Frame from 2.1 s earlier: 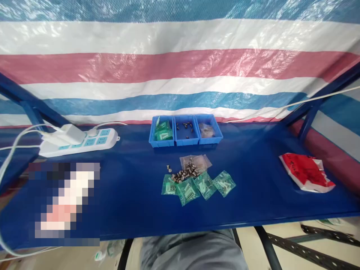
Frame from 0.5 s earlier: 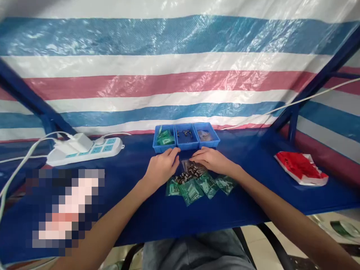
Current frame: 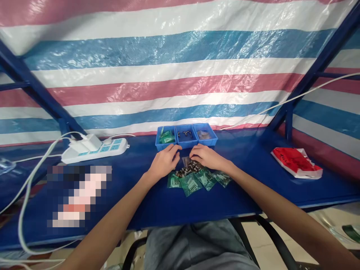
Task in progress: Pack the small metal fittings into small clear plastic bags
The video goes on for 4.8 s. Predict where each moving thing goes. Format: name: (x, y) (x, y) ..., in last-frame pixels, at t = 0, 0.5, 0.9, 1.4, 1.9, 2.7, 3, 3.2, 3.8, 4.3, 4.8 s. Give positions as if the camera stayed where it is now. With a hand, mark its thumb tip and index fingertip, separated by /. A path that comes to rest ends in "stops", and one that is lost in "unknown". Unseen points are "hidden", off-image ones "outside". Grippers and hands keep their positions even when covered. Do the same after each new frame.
small metal fitting: hidden (192, 152) (191, 150) (192, 151) (191, 151) (189, 153) (192, 151) (192, 146) (191, 133) hidden hidden
left hand: (178, 153)/(182, 151) (188, 156)/(191, 154) (192, 153)/(190, 153) (192, 154)/(190, 153) (190, 154)/(191, 155) (187, 154)/(189, 151) (191, 155)/(190, 156) (192, 154)/(189, 156) (180, 148)/(184, 141) (185, 151)/(189, 149) (182, 152)/(187, 151)
right hand: (192, 157)/(190, 160) (194, 149)/(193, 153) (192, 149)/(192, 152) (191, 150)/(192, 156) (192, 151)/(189, 152) (190, 153)/(191, 154) (194, 151)/(189, 152) (192, 153)/(188, 153) (193, 135)/(193, 133) (222, 158)/(220, 161) (221, 170)/(228, 170)

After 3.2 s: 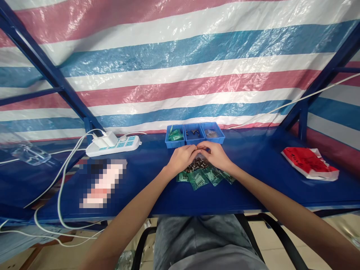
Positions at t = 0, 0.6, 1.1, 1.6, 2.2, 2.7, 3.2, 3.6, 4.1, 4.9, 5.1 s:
small metal fitting: (200, 144) (199, 130) hidden hidden hidden hidden hidden hidden hidden hidden hidden
green plastic parts bag: (228, 177) (228, 177) (228, 177) (232, 173) (204, 154) (198, 145) (201, 146) (200, 145) (200, 147) (197, 142) (196, 140)
left hand: (199, 151)/(197, 153) (188, 145)/(192, 139) (193, 148)/(197, 146) (190, 148)/(195, 148) (197, 154)/(200, 151) (193, 146)/(193, 147) (194, 154)/(200, 144) (194, 148)/(197, 144) (196, 147)/(200, 142) (192, 146)/(196, 141) (194, 148)/(193, 133)
right hand: (200, 150)/(196, 149) (201, 133)/(201, 131) (229, 156)/(228, 158) (228, 167)/(235, 167) (203, 146)/(205, 145) (203, 146)/(204, 148) (204, 146)/(210, 150) (204, 146)/(203, 141) (203, 146)/(210, 151) (205, 142)/(198, 148) (203, 144)/(198, 144)

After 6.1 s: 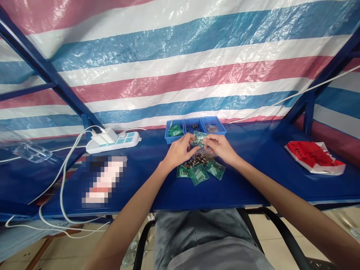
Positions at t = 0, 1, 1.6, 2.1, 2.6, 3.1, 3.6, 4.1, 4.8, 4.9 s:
green plastic parts bag: (199, 140) (175, 130) stops
small clear plastic bag: hidden (202, 153) (202, 153) (205, 153) (207, 153) (204, 145) (200, 142) stops
left hand: (199, 149)/(194, 141) (169, 133)/(172, 130) (178, 137)/(179, 130) (191, 146)/(194, 145) (188, 146)/(191, 146) (195, 147)/(198, 139) stops
right hand: (202, 139)/(208, 147) (202, 145)/(201, 149) (202, 146)/(201, 150) (207, 152)/(206, 149) (208, 149)/(210, 150) (204, 140)/(207, 140) (204, 141)/(202, 140) (203, 142)/(203, 143) (203, 141)/(202, 141) (204, 142)/(202, 139)

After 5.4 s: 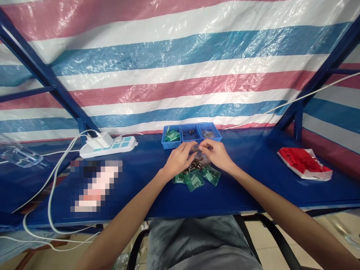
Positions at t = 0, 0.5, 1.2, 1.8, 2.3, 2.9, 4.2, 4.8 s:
small clear plastic bag: (197, 149) (198, 149) (209, 133) stops
small clear plastic bag: (193, 159) (193, 159) (193, 159) (193, 159) (190, 152) (194, 153) (197, 147) (194, 148)
left hand: (195, 153)/(197, 146) (194, 150)/(193, 151) (187, 147)/(189, 142) (189, 156)/(187, 158) (188, 147)/(187, 149) (193, 150)/(194, 148) (194, 154)/(196, 148) (191, 150)/(192, 146)
right hand: (199, 147)/(200, 150) (202, 147)/(199, 146) (211, 133)/(215, 130) (203, 157)/(200, 154) (201, 156)/(199, 154) (197, 152)/(198, 156) (198, 148)/(200, 153) (198, 148)/(194, 149)

